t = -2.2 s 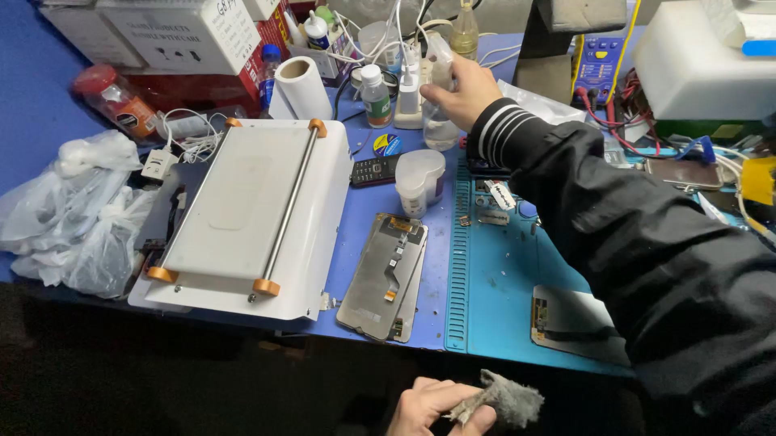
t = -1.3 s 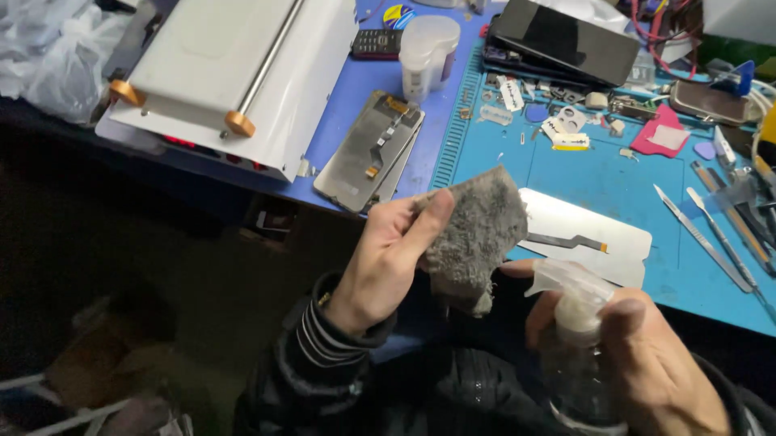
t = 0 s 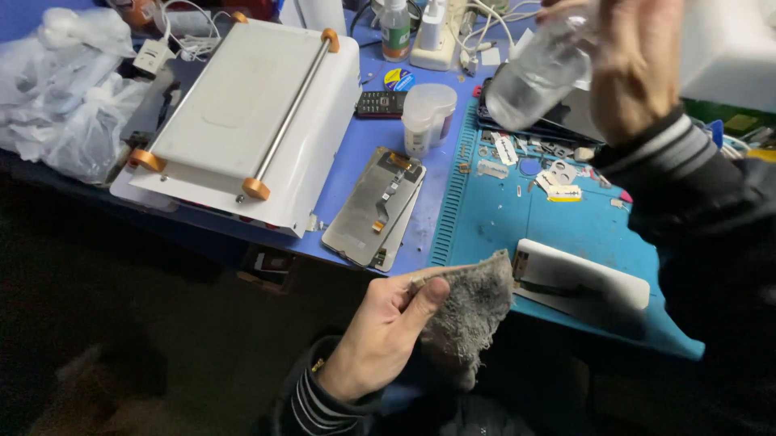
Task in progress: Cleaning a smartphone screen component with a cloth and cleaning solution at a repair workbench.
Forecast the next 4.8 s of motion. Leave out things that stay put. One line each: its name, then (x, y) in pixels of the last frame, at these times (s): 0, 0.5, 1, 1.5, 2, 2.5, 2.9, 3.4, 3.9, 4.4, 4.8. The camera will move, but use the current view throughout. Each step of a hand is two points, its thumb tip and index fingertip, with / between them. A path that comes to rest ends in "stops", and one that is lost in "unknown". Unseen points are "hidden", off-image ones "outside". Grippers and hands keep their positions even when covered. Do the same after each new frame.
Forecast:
clear spray bottle: (540, 70) (468, 40) (497, 79) stops
gray cleaning cloth: (467, 312) (464, 306) (573, 305) (645, 381) (731, 389) (733, 332) (731, 324) (703, 316) (678, 334) (652, 331) (648, 327)
phone screen panel with flex cable: (580, 288) (580, 288) (580, 288) (580, 288) (580, 288) (577, 308) (574, 313) (580, 315) (577, 267) (573, 277) (571, 276)
left hand: (445, 283)/(474, 266) (439, 278)/(464, 266) (572, 283)/(589, 287) (663, 355)/(644, 360) (713, 365)/(661, 355) (584, 315)/(558, 244) (574, 333)/(540, 255) (584, 325)/(575, 246) (631, 237)/(596, 206) (621, 247)/(593, 221) (621, 245)/(597, 220)
right hand: outside (467, 2)/outside (557, 333)/(541, 292) (643, 398)/(646, 386) outside/(729, 379) (726, 304)/(719, 305) (714, 297)/(712, 297) (664, 316)/(675, 305) (674, 312)/(664, 300) (628, 313)/(634, 314) (621, 314)/(622, 316)

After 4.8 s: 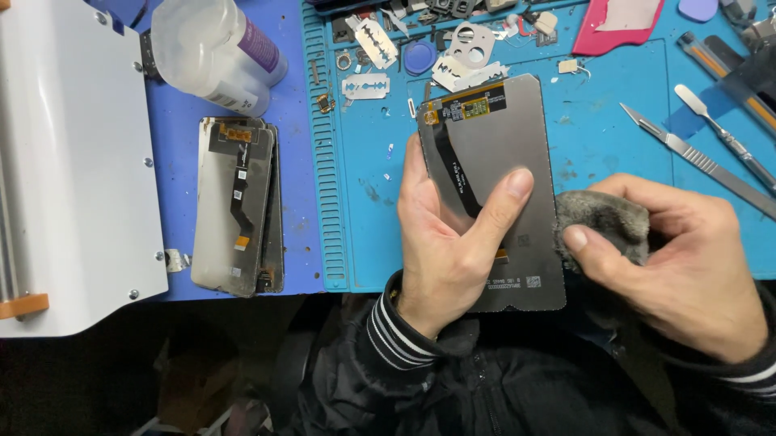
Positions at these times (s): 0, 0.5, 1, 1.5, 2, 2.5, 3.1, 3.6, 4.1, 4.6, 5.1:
gray cleaning cloth: (603, 240) (594, 228) (633, 191) (653, 152) (605, 198) (590, 208) (639, 185) (602, 207) (619, 205) (632, 171) (602, 231)
phone screen panel with flex cable: (492, 194) (486, 198) (530, 225) (563, 242) (512, 217) (501, 218) (524, 250) (503, 214) (511, 226) (518, 224) (497, 212)
left hand: (521, 174)/(486, 125) (515, 169)/(476, 120) (576, 209)/(546, 143) (609, 246)/(581, 190) (560, 184)/(523, 117) (544, 186)/(517, 116) (575, 237)/(565, 158) (538, 190)/(512, 124) (546, 211)/(525, 141) (553, 211)/(535, 135) (524, 186)/(501, 123)
right hand: (564, 232)/(567, 231) (557, 213)/(566, 227) (607, 155)/(613, 173) (630, 124)/(618, 133) (568, 180)/(575, 190) (554, 195)/(558, 211) (622, 150)/(611, 143) (571, 188)/(577, 195) (590, 175)/(591, 172) (615, 129)/(608, 122) (563, 216)/(575, 229)

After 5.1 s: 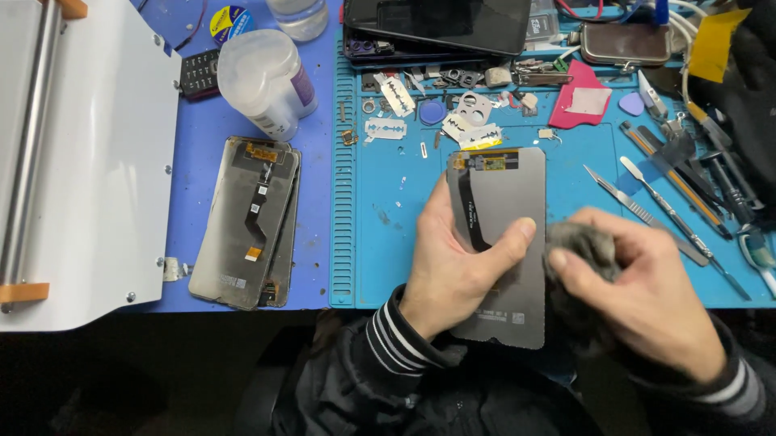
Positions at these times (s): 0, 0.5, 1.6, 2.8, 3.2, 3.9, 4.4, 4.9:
gray cleaning cloth: (582, 269) (586, 269) (573, 289) (565, 259) (592, 216) (575, 253) (629, 210) (628, 249)
phone screen panel with flex cable: (498, 247) (499, 250) (481, 233) (496, 252) (517, 275) (501, 257) (531, 286) (542, 281)
left hand: (529, 222)/(508, 174) (532, 226)/(512, 178) (507, 209)/(476, 168) (526, 218)/(496, 164) (557, 243)/(536, 182) (532, 225)/(510, 173) (570, 260)/(544, 211) (571, 261)/(567, 206)
right hand: (551, 255)/(559, 267) (554, 249)/(563, 264) (540, 294)/(553, 304) (534, 252)/(541, 265) (568, 180)/(566, 191) (544, 243)/(542, 254) (620, 170)/(612, 168) (603, 221)/(603, 230)

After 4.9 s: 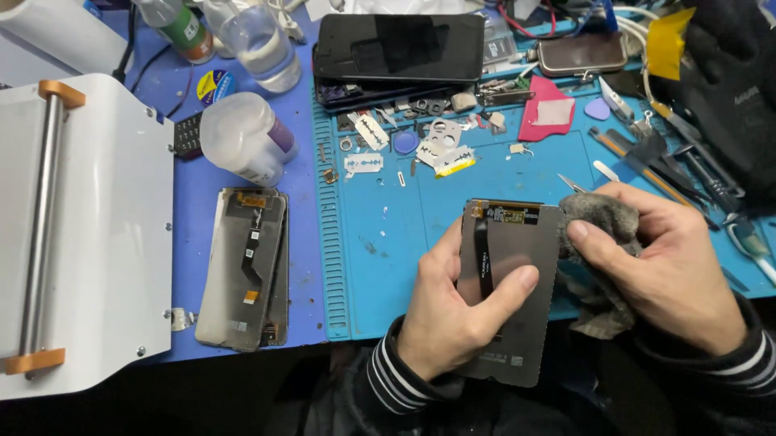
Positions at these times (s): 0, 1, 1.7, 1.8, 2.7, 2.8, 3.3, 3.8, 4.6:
gray cleaning cloth: (599, 248) (596, 249) (621, 250) (612, 247) (575, 236) (595, 243) (569, 227) (557, 222) (578, 231)
phone screen panel with flex cable: (509, 291) (511, 312) (518, 315) (524, 320) (534, 334) (531, 333) (540, 321) (530, 326) (531, 326)
left hand: (532, 270)/(525, 217) (529, 264)/(527, 244) (536, 274)/(530, 257) (545, 282)/(544, 258) (560, 303)/(544, 291) (556, 298)/(547, 284) (561, 310)/(542, 298) (555, 307)/(529, 301) (557, 303)/(540, 294)
right hand: (571, 224)/(574, 232) (571, 238)/(566, 242) (597, 221)/(595, 218) (584, 243)/(582, 246) (546, 248)/(548, 255) (564, 259)/(574, 270) (539, 245)/(561, 257) (530, 235)/(548, 253) (550, 245)/(563, 263)

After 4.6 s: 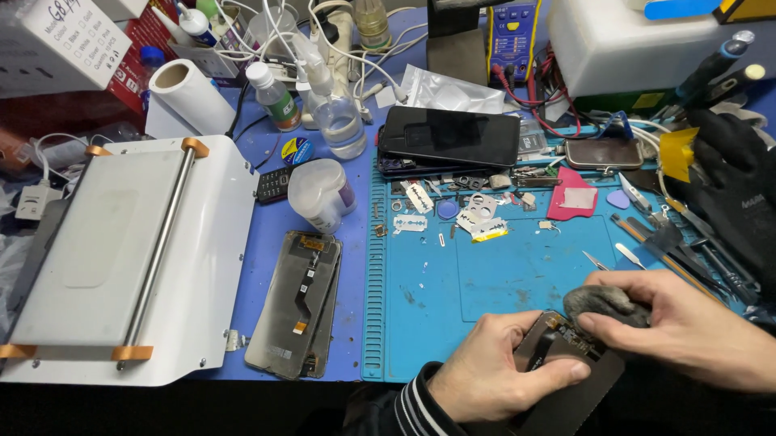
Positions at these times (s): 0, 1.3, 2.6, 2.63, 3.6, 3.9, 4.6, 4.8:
gray cleaning cloth: (605, 308) (622, 313) (622, 304) (614, 303) (626, 309) (618, 305) (612, 302) (587, 299)
phone screen panel with flex cable: (561, 388) (560, 382) (548, 379) (551, 381) (550, 382) (551, 382) (544, 380) (558, 391)
left hand: (585, 367)/(569, 358) (582, 360)/(565, 350) (575, 346)/(556, 342) (578, 350)/(560, 345) (577, 346)/(557, 345) (577, 348)/(561, 345) (571, 344)/(563, 337) (582, 359)/(566, 357)
right hand: (578, 317)/(591, 337) (597, 329)/(609, 342) (598, 321)/(610, 331) (587, 318)/(599, 329) (602, 325)/(619, 333) (593, 324)/(606, 332) (589, 319)/(598, 331) (563, 313)/(573, 327)

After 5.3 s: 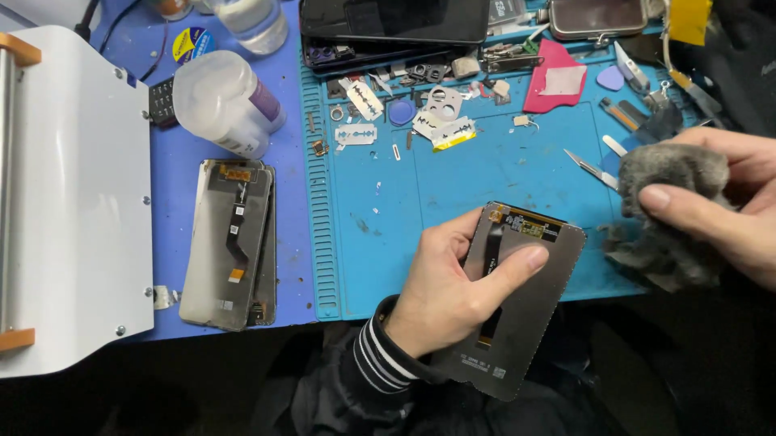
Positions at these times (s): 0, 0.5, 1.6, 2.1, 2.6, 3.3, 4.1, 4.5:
gray cleaning cloth: (669, 208) (626, 200) (617, 243) (593, 249) (576, 260) (571, 265) (570, 232) (563, 238)
phone screen panel with flex cable: (509, 300) (525, 289) (457, 171) (458, 171) (441, 203) (468, 217) (485, 226) (466, 221)
left hand: (541, 250)/(539, 246) (532, 251)/(528, 196) (507, 228)/(461, 166) (510, 239)/(472, 178) (481, 202)/(478, 192) (507, 210)/(501, 208) (527, 226)/(518, 229) (506, 213)/(505, 213)
right hand: (642, 193)/(642, 177) (584, 210)/(593, 191) (604, 218)/(600, 210) (566, 227)/(566, 224) (548, 256)/(547, 246) (537, 268)/(540, 279) (542, 229)/(534, 237) (534, 239)/(535, 250)

